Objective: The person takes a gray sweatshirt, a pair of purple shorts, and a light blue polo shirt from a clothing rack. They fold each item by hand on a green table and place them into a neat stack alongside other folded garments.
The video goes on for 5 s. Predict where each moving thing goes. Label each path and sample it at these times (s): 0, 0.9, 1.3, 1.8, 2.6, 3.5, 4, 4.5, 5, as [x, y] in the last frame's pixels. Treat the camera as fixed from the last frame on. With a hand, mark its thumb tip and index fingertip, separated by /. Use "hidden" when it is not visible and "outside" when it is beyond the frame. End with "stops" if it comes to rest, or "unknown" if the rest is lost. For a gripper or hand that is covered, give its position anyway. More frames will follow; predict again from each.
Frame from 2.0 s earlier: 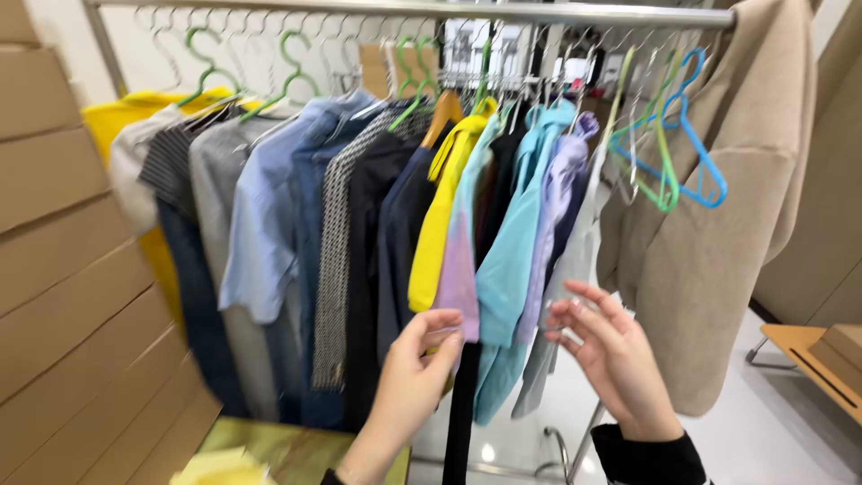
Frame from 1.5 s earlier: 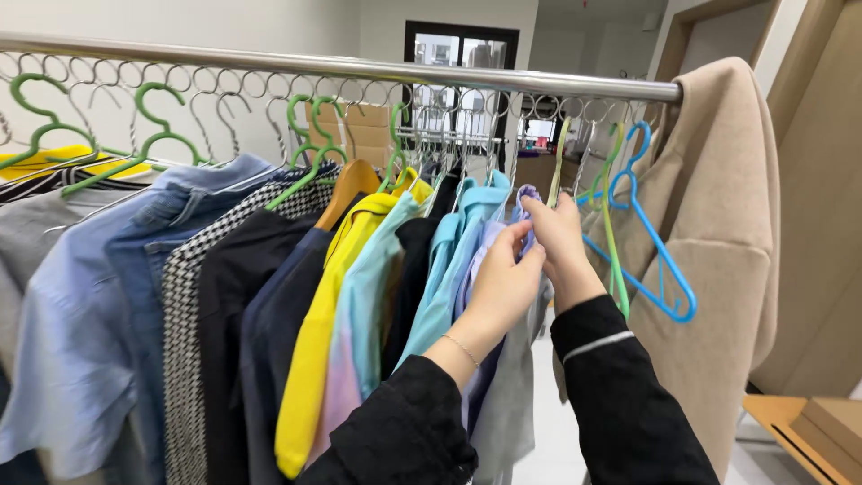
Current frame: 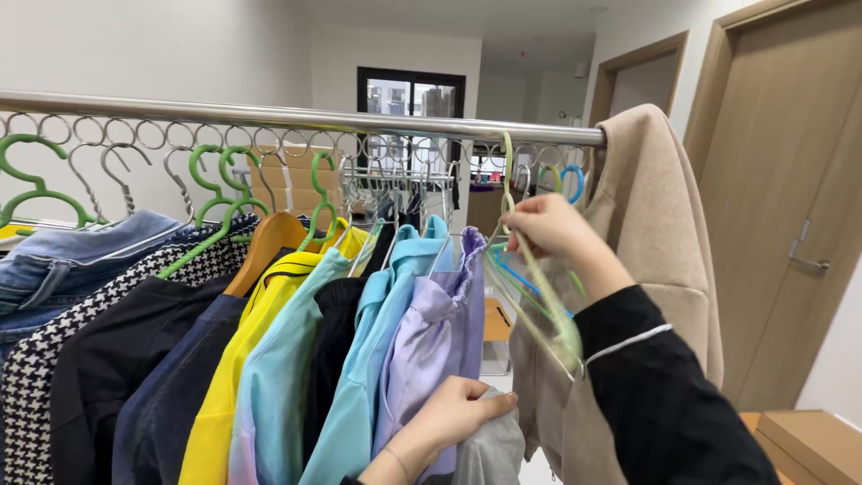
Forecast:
gray T-shirt: [488, 447] outside hidden hidden hidden hidden hidden hidden hidden
pale yellow-green hanger: [536, 290] [445, 376] hidden hidden hidden hidden hidden hidden hidden
left hand: [517, 397]/[469, 409] outside unknown
right hand: [504, 221]/[501, 229] outside unknown

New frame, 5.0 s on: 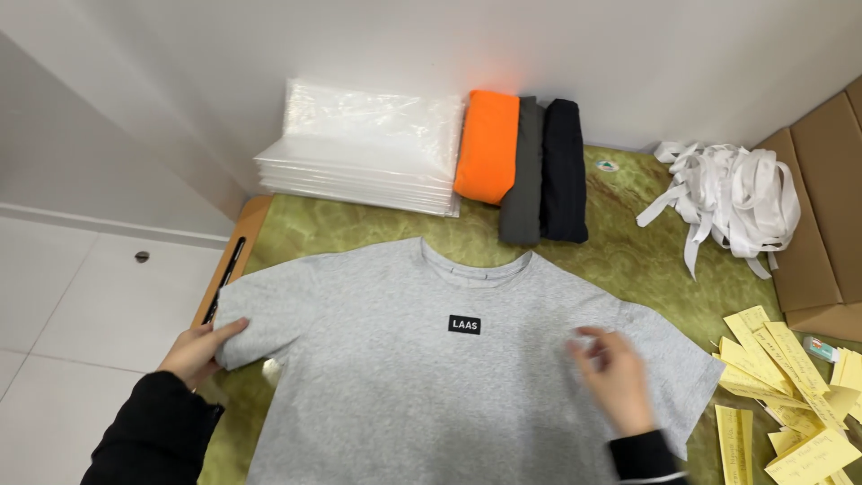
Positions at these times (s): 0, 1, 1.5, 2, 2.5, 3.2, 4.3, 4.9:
gray T-shirt: [451, 377] [469, 377] [461, 377] [442, 369] [442, 369] [458, 370] [453, 413] [446, 442]
left hand: [246, 319]/[237, 326] [371, 309]/[364, 271] [411, 314]/[413, 286] [513, 336]/[524, 350] [545, 399]/[551, 353] [348, 265]/[340, 256] [337, 322]/[336, 307] [319, 362]/[318, 335]
right hand: [570, 347]/[574, 336] [680, 412]/[706, 425] [645, 398]/[667, 423] [513, 425]/[522, 380] [556, 346]/[561, 304] [590, 302]/[606, 299] [587, 360]/[588, 343] [588, 406]/[591, 366]

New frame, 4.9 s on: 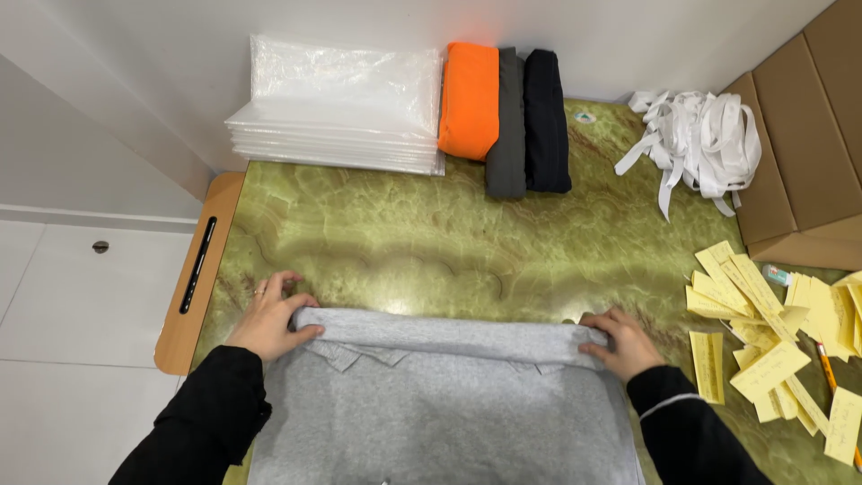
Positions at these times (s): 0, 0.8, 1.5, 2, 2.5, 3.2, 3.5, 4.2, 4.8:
gray T-shirt: [451, 397] [452, 433] [452, 443] [449, 456] [451, 434] [449, 423] [445, 439] [440, 433] [557, 472]
left hand: [319, 335]/[314, 308] [310, 370]/[305, 350] [303, 387]/[303, 359] [289, 409]/[282, 396] [280, 389]/[282, 370] [283, 397]/[283, 374] [299, 424]/[286, 378] [302, 449]/[282, 413] [565, 466]/[559, 430]
right hand: [580, 351]/[580, 315] [589, 383]/[590, 357] [588, 399]/[592, 372] [593, 424]/[611, 418] [595, 387]/[598, 365] [597, 402]/[603, 375] [582, 432]/[598, 408] [579, 427]/[591, 421] [473, 416]/[447, 412]

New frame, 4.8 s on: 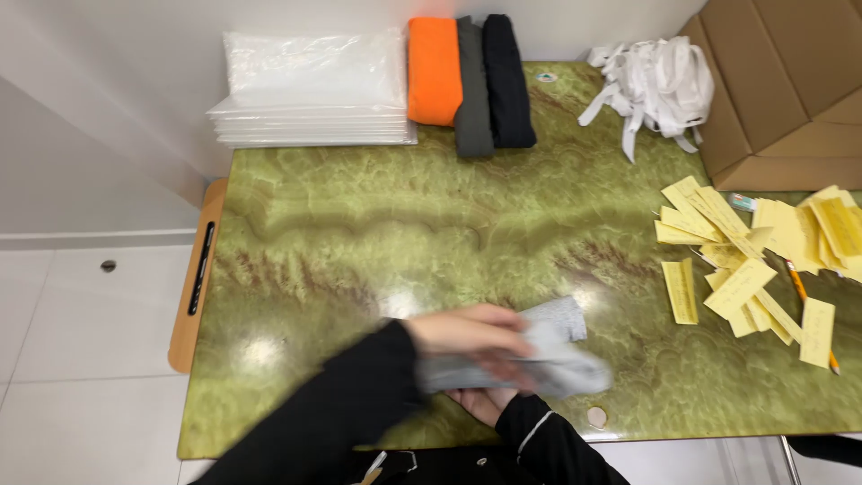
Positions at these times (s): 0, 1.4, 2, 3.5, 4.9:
gray T-shirt: [525, 357] [550, 244] [441, 67] stops
left hand: [535, 357]/[535, 338] [538, 300]/[543, 267] [430, 88]/[412, 67] [542, 126]/[564, 106] outside
right hand: [462, 346]/[440, 349] [545, 255]/[559, 254] [454, 67]/[454, 56] [844, 269]/[809, 248] outside

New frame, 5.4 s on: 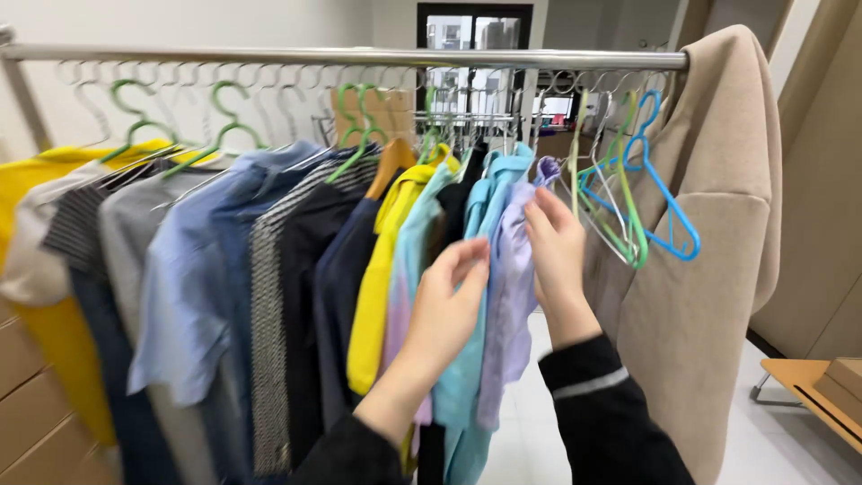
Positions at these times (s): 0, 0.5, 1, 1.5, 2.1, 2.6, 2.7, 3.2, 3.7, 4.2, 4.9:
purple shorts: [512, 283] [521, 272] [560, 269] [547, 331] [527, 366] outside outside outside hidden hidden hidden
silver wire hanger: [535, 151] [531, 153] [554, 188] [615, 187] [570, 198] hidden hidden hidden hidden hidden hidden
left hand: [484, 262]/[488, 241] [538, 177]/[514, 163] [627, 290]/[596, 288] [538, 270]/[514, 294] [527, 316]/[501, 329] outside outside outside unknown
right hand: [525, 203]/[536, 192] [526, 148]/[524, 147] [546, 189]/[540, 199] [591, 147]/[604, 159] [548, 165]/[564, 155] outside/[431, 480] outside outside outside unknown

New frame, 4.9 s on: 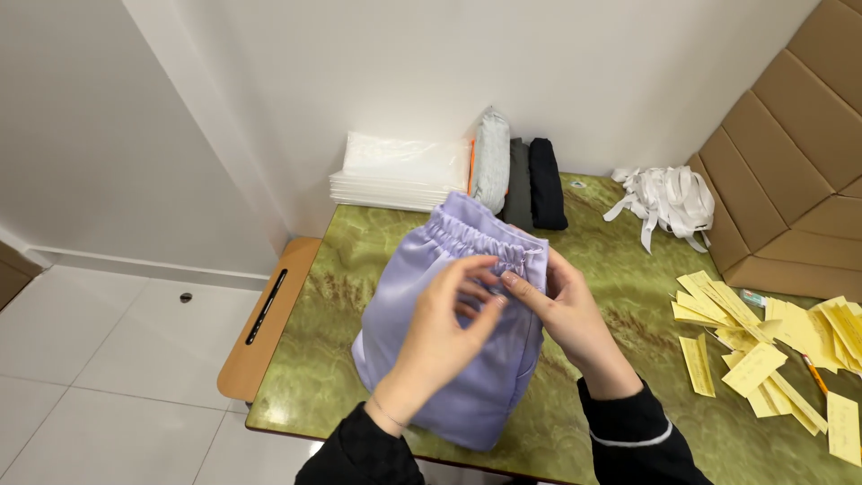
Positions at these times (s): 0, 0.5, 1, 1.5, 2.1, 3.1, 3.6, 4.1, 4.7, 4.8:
purple shorts: [451, 323] [480, 344] [497, 350] [507, 322] [516, 329] [510, 340] [496, 317] [492, 307] [497, 307] [489, 307]
left hand: [500, 304]/[494, 260] [485, 257]/[457, 253] [506, 283]/[492, 275] [434, 267]/[425, 270] [492, 369]/[491, 334] [451, 371]/[458, 364] [467, 400]/[506, 371] [487, 401]/[503, 366] [487, 389]/[509, 367] [460, 395]/[490, 370]
right hand: [500, 272]/[504, 245] [545, 268]/[531, 232] [538, 308]/[538, 306] [600, 284]/[592, 286] [502, 380]/[506, 344] [575, 419]/[563, 412] [510, 397]/[503, 395] [506, 374]/[517, 381] [519, 371]/[525, 347] [506, 398]/[513, 349]

